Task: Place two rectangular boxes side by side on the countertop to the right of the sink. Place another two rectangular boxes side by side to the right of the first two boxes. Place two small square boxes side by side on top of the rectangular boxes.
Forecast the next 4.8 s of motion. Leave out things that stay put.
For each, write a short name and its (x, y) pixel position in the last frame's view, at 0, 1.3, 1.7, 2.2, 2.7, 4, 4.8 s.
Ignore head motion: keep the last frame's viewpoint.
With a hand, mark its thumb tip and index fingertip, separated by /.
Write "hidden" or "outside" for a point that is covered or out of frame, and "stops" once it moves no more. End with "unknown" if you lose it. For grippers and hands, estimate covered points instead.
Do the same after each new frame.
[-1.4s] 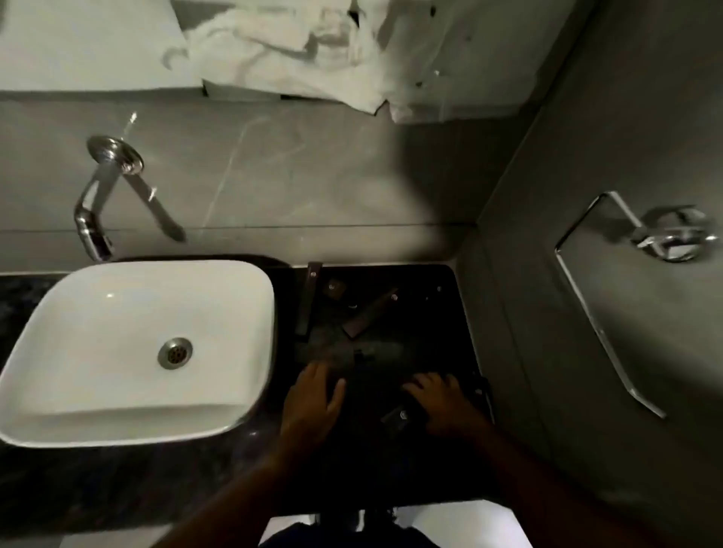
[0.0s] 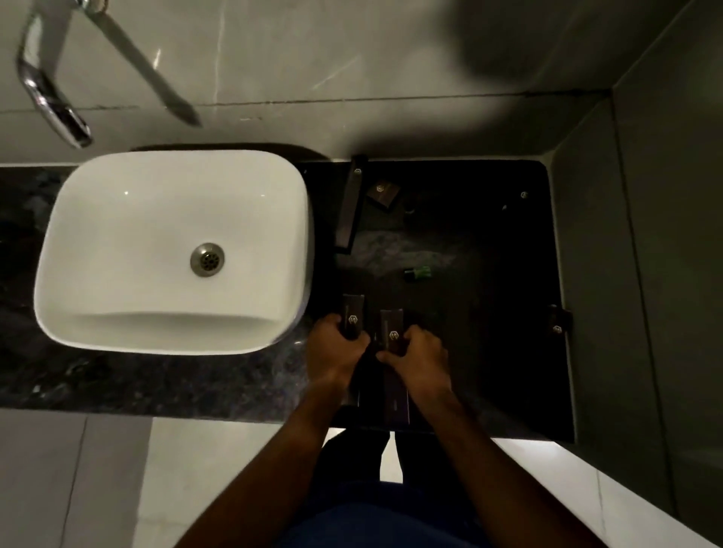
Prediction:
long brown box: (354, 345) (360, 360) stops
slim long brown box: (350, 207) (358, 184) (412, 242) (455, 341) (455, 354) stops
slim long brown box: (559, 345) (556, 346) (500, 328) (498, 347) (496, 358) stops
small square brown box: (383, 193) (383, 193) (383, 193) (383, 193) (383, 193) (361, 246) (355, 247)
small square brown box: (519, 200) (519, 200) (519, 200) (519, 200) (519, 200) (387, 245) (389, 247)
small green bottle: (418, 273) (418, 273) (418, 273) (418, 273) (418, 273) hidden (486, 249)
small dark bottle: (410, 207) (410, 207) (410, 207) (410, 207) (410, 207) (410, 207) (424, 216)
left hand: (366, 335)/(354, 330) (363, 210)/(341, 179) (428, 274)/(403, 257) (476, 361)/(451, 336) (408, 260)/(398, 251) (365, 260)/(361, 233) (433, 225)/(426, 213)
right hand: (376, 357)/(400, 344) (529, 365)/(556, 351) (484, 355)/(499, 334) (474, 363)/(491, 345) (520, 283)/(538, 259) (396, 271)/(399, 227) (482, 261)/(489, 239)

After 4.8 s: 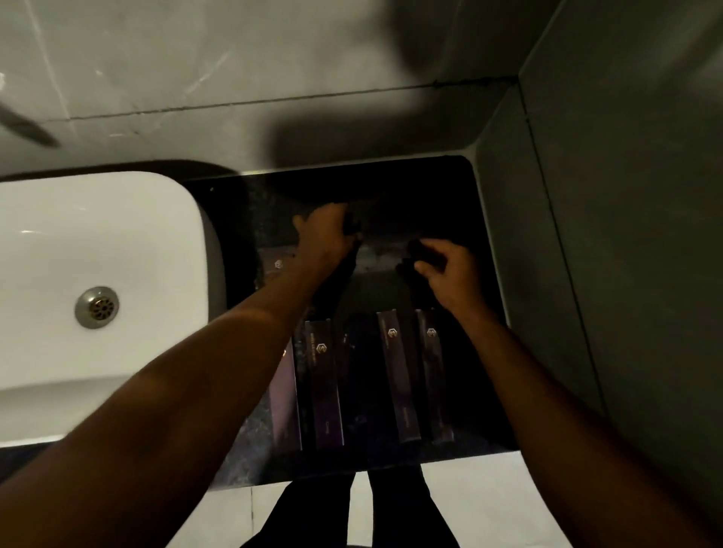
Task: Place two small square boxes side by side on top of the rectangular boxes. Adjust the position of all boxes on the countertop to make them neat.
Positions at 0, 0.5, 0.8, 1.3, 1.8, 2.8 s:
long brown box: (285, 395) (285, 395) (285, 395) (285, 395) (275, 383) (291, 386)
slim long brown box: (399, 375) (399, 375) (399, 375) (401, 372) (385, 407) (385, 407)
slim long brown box: (435, 374) (435, 374) (435, 374) (433, 367) (431, 356) (431, 331)
small dark bottle: (350, 225) (385, 261) stops
left hand: (359, 235)/(351, 222) (391, 270)/(386, 256) (388, 276)/(378, 241) (413, 362)/(384, 320) (313, 373)/(294, 351) (286, 290)/(278, 238)
right hand: (415, 268)/(420, 244) (407, 269)/(415, 254) (425, 284)/(436, 246) (422, 374)/(433, 351) (398, 371)/(409, 354) (323, 292)/(321, 241)

